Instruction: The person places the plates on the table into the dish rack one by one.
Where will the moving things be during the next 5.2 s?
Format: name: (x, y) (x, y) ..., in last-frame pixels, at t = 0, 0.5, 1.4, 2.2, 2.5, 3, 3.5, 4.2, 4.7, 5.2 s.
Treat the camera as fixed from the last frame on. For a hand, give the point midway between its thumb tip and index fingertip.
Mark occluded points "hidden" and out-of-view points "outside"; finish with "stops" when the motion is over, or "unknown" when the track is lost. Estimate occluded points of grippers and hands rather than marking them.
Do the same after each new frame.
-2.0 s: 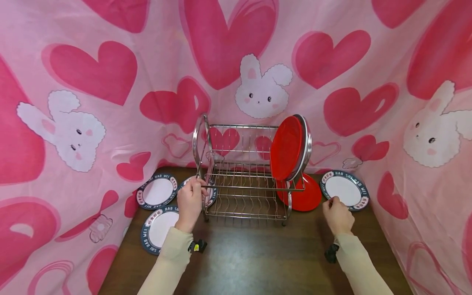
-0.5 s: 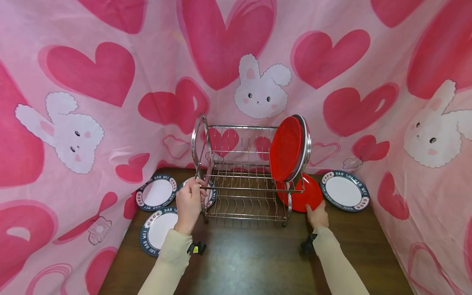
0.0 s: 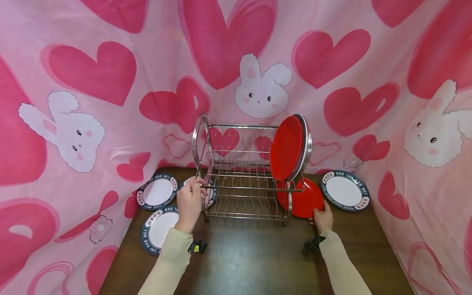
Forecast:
red plate: (301, 197) (304, 198) (312, 201) (318, 207) (322, 210) (331, 213) (336, 214) (343, 214) (349, 215) (356, 216)
right hand: (323, 207) (328, 207) (338, 210) (345, 215) (352, 219) (363, 222) (369, 222) (380, 220) (391, 219) (404, 218)

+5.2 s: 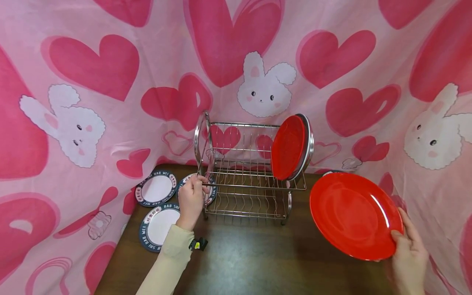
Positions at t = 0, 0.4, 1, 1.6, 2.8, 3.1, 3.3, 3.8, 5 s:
red plate: (356, 216) (358, 216) (355, 203) (339, 185) (300, 137) (293, 137) (288, 138) (280, 141) (274, 147)
right hand: (403, 219) (408, 217) (413, 200) (397, 181) (326, 129) (311, 124) (303, 124) (289, 127) (281, 131)

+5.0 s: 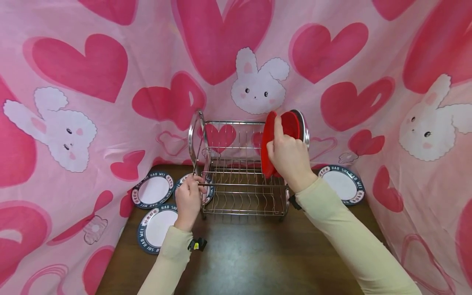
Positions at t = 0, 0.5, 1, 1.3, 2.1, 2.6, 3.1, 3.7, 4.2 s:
right hand: (275, 128) (273, 129) (274, 127) (277, 125) (286, 124) (297, 132) (321, 142) (338, 162) (349, 180)

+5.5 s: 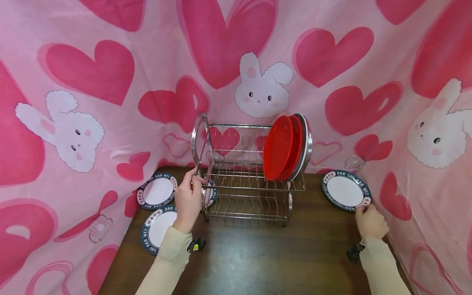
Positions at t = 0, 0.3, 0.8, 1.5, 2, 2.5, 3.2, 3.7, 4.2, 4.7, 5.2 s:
white plate with blue lettered rim: (347, 190) (346, 190) (344, 190) (343, 191) (342, 193) (340, 195) (337, 196) (338, 200) (337, 202) (336, 207) (335, 208)

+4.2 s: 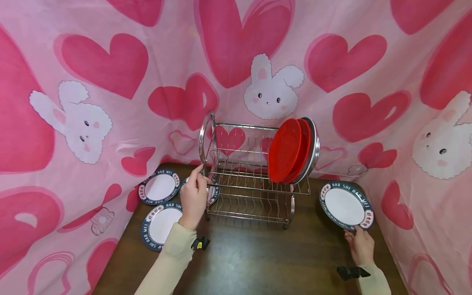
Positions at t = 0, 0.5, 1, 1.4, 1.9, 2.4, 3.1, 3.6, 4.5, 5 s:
white plate with blue lettered rim: (346, 206) (347, 210) (348, 212) (347, 213) (349, 216) (347, 216) (349, 218) (352, 223) (360, 221) (361, 223)
right hand: (359, 229) (359, 233) (361, 236) (363, 238) (365, 241) (365, 242) (369, 244) (375, 247) (386, 250) (396, 249)

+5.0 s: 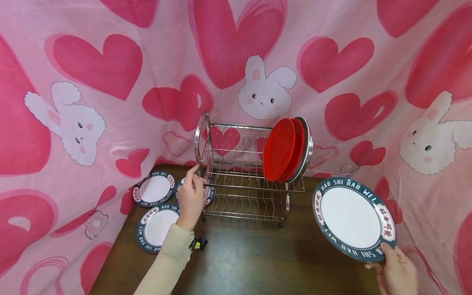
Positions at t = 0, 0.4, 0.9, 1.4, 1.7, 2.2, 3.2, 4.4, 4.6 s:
white plate with blue lettered rim: (353, 219) (356, 218) (361, 215) (353, 223) (354, 224) (354, 224) (345, 202) (308, 143) (306, 136)
right hand: (386, 242) (389, 240) (393, 237) (391, 237) (399, 232) (408, 235) (402, 205) (355, 132) (348, 125)

